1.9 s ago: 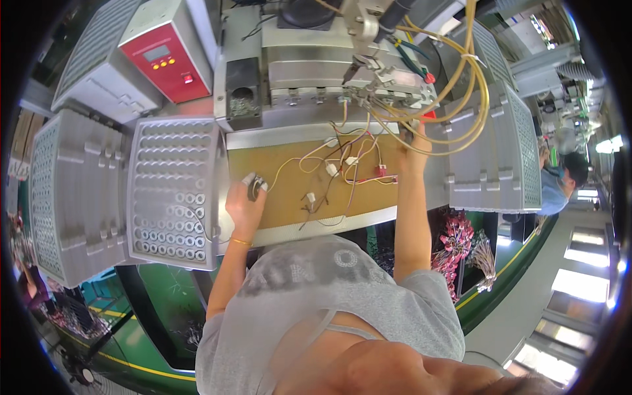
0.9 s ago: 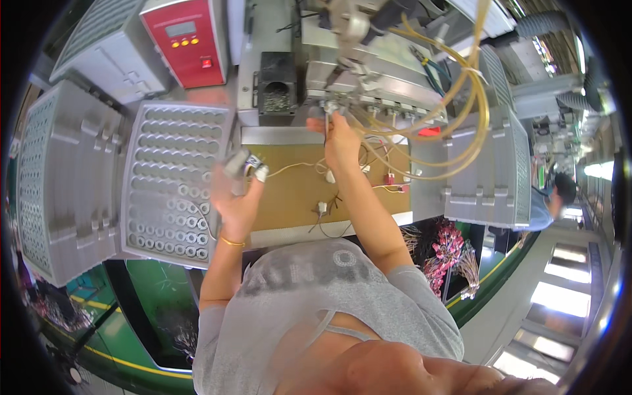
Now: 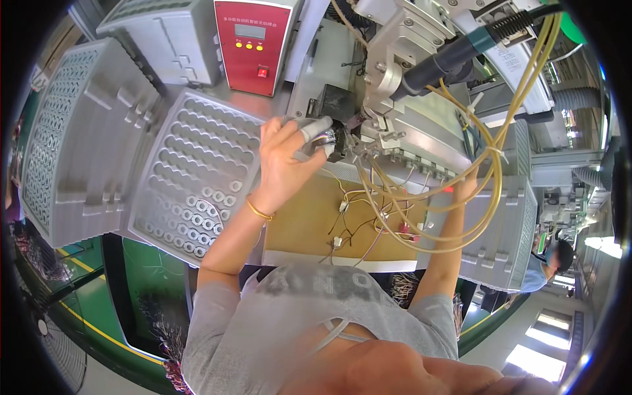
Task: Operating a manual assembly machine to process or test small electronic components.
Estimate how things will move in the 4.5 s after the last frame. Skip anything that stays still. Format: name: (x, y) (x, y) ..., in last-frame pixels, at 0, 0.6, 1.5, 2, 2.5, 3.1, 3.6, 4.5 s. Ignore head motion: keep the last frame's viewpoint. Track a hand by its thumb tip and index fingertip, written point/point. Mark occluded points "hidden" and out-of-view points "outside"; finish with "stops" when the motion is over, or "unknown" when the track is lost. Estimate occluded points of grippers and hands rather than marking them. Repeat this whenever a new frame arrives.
small round motor with wire lead: (325, 140) (338, 136) (339, 135) (340, 134) (294, 127) (287, 187) (297, 193) (327, 140)
left hand: (324, 148)/(328, 123) (333, 144)/(342, 118) (331, 144)/(340, 118) (332, 143)/(341, 117) (302, 138)/(293, 107) (295, 198)/(293, 174) (298, 201)/(299, 180) (324, 148)/(328, 123)
right hand: (466, 167)/(469, 159) (466, 172)/(467, 169) (466, 172)/(469, 168) (464, 172)/(471, 168) (463, 174)/(470, 165) (519, 175)/(545, 129) (365, 30)/outside (461, 170)/(469, 162)

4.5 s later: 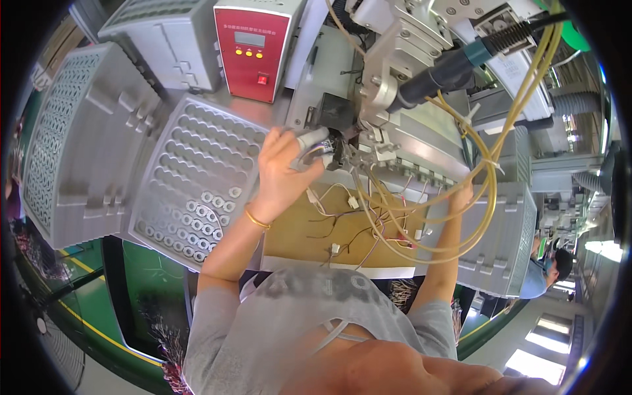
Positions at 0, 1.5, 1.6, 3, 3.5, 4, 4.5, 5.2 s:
small round motor with wire lead: (322, 149) (331, 144) (331, 144) (307, 183) (279, 205) (278, 215) (276, 216) (285, 211)
left hand: (319, 157)/(323, 133) (327, 155)/(336, 129) (326, 155)/(335, 129) (301, 187)/(304, 157) (275, 202)/(265, 181) (275, 211)/(264, 194) (265, 212)/(259, 196) (273, 209)/(267, 195)
right hand: (459, 177)/(468, 168) (468, 178)/(461, 171) (468, 178)/(461, 171) (463, 187)/(468, 181) (460, 186)/(467, 174) (443, 218)/(450, 207) (419, 216)/(424, 204) (427, 197)/(420, 198)

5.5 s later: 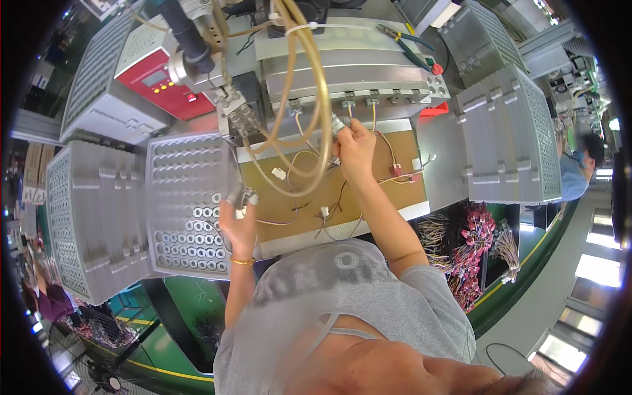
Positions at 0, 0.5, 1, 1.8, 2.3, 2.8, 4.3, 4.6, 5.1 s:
small round motor with wire lead: (246, 195) (252, 177) (244, 170) stops
small round motor with wire lead: hidden hidden hidden hidden hidden hidden (303, 198) (302, 190) (405, 114)
thin loose wire: (214, 225) (214, 225) (219, 223) (243, 232) (249, 265) hidden hidden hidden hidden
round metal cap: hidden hidden hidden hidden hidden (181, 216) (302, 198) (298, 190) hidden
left hand: (251, 199)/(240, 188) (263, 179)/(253, 172) (196, 215)/(188, 215) (229, 238)/(229, 228) (250, 298)/(242, 295) (195, 213)/(184, 210) (299, 211)/(297, 190) (294, 194)/(300, 183) (307, 197)/(310, 181)
right hand: (337, 126)/(335, 130) (344, 108)/(340, 102) (362, 161)/(363, 146) (436, 97)/(437, 86) (394, 165)/(388, 141) (364, 248)/(360, 239) (312, 205)/(317, 200) (309, 199)/(311, 195) (405, 121)/(402, 124)

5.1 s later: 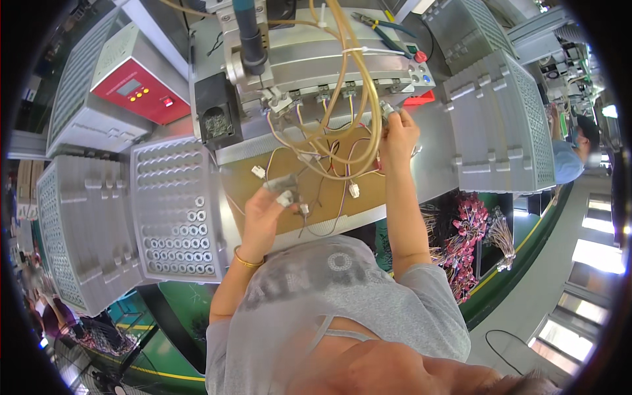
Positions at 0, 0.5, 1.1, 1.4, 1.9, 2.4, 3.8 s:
small round motor with wire lead: (384, 106) (374, 90) stops
left hand: (286, 198)/(289, 181) (270, 196)/(272, 183) (241, 167)/(228, 149) (278, 119)/(265, 95) (280, 114)/(266, 95) (275, 122)/(265, 93) (257, 182)/(241, 165)
right hand: (388, 112)/(384, 116) (382, 98)/(373, 100) (413, 121)/(405, 128) (391, 168)/(390, 177) (367, 187)/(370, 195) (498, 12)/(481, 13) unknown

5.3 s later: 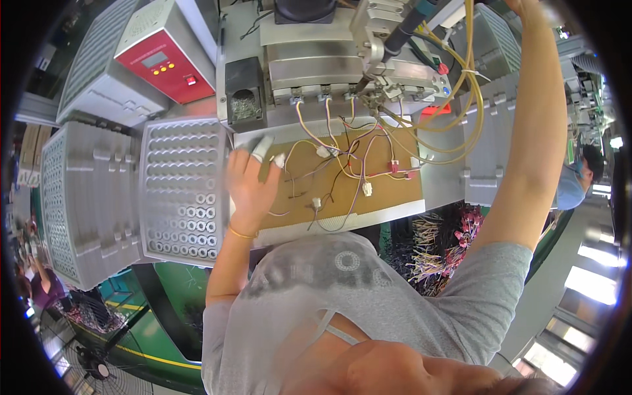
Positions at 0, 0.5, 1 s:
left hand: (277, 159)/(269, 141) (332, 103)/(327, 82) unknown

